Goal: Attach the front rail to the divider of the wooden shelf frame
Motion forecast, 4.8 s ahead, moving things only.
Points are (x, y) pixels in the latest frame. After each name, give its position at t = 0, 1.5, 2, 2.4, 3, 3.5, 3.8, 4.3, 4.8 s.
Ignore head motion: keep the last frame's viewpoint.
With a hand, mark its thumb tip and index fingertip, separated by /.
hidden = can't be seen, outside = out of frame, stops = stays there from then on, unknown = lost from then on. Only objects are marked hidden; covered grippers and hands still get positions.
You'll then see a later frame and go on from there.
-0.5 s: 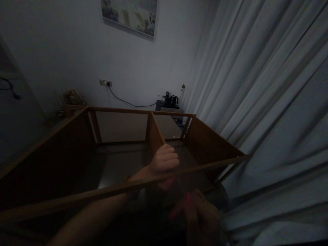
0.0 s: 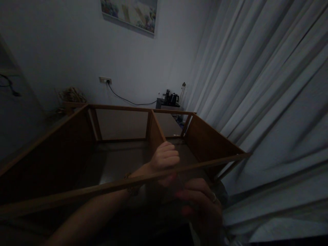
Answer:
left hand: (177, 177)/(170, 169) (177, 176)/(170, 169) (178, 175)/(171, 169) (178, 176)/(171, 169) (177, 173)/(172, 169) (177, 168)/(172, 168) (178, 171)/(172, 168) (180, 169)/(171, 166) (178, 172)/(171, 166)
right hand: (185, 211)/(181, 195) (200, 188)/(200, 178) (191, 199)/(193, 191) (189, 191)/(190, 214) (189, 204)/(188, 189) (181, 219)/(178, 195) (182, 209)/(179, 194) (185, 205)/(180, 194) (185, 195)/(188, 203)

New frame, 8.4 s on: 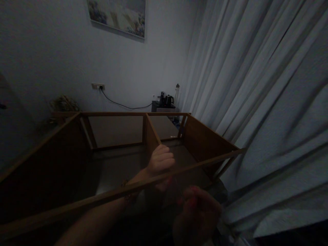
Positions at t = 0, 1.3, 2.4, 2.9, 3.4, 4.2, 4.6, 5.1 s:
right hand: (192, 197)/(191, 192) (186, 196)/(184, 204) (174, 213)/(177, 202) (178, 207)/(178, 203) (183, 207)/(179, 201) (184, 202)/(179, 200) (190, 197)/(187, 189) (191, 199)/(183, 191)

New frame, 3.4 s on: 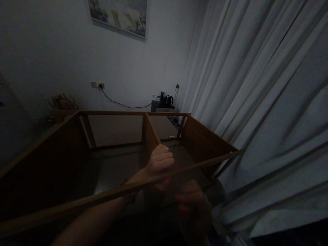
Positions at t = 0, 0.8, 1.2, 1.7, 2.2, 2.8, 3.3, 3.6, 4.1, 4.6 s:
right hand: (182, 207)/(177, 201) (183, 202)/(178, 200) (189, 197)/(186, 189) (190, 199)/(182, 191) (185, 202)/(192, 205) (183, 195)/(181, 207) (187, 212)/(175, 200) (182, 210)/(175, 198) (177, 207)/(175, 201) (188, 206)/(184, 194)

